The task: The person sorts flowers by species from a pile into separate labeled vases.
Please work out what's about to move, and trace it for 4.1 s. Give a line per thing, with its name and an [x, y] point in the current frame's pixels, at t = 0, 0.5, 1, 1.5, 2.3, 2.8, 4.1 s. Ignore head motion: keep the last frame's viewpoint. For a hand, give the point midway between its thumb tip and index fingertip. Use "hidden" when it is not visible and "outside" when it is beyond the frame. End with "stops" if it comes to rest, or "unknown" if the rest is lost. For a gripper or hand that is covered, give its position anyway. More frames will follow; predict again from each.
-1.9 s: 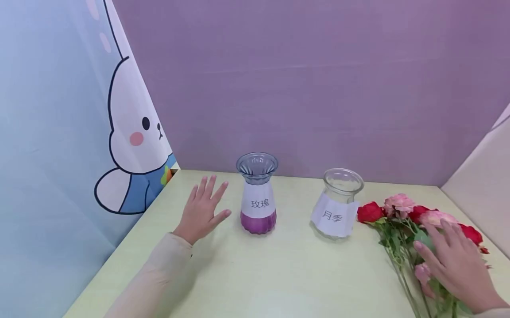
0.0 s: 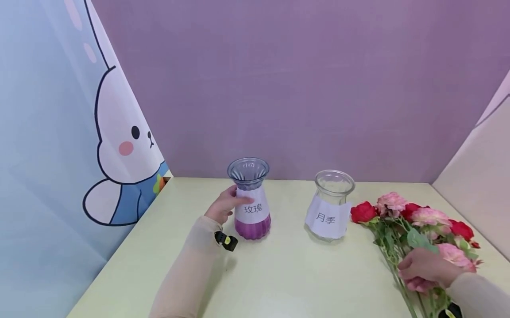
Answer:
red rose stem: [382, 236] [379, 236] [377, 236] [381, 215] [401, 208] [400, 228] [388, 199]

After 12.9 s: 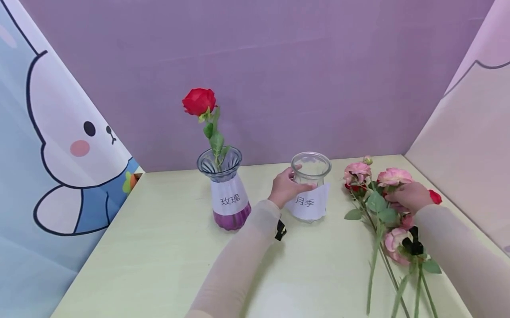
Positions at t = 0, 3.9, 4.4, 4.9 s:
tall pink China rose stem: [379, 201] [446, 142] [421, 129] [391, 120]
right hand: [385, 203] [447, 148] [419, 138] [395, 131]

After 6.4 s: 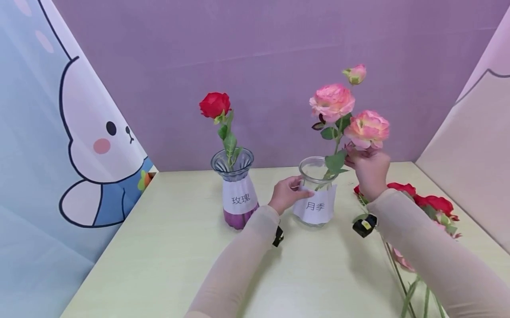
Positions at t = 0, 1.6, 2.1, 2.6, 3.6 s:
pink China rose stem: [411, 270] hidden [424, 261] [421, 260] hidden

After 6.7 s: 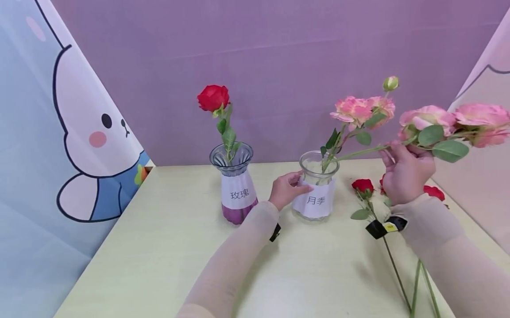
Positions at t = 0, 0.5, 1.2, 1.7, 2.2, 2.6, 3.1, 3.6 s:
pink China rose stem: [414, 140] [391, 140] [365, 138] [358, 149] [352, 151] [349, 155] stops
left hand: [306, 179] [306, 179] [307, 180] [306, 179] [307, 179] [307, 179] [296, 176] [269, 184]
right hand: [396, 137] [376, 139] [347, 148] [340, 160] [337, 165] [335, 169] [346, 183] [371, 192]

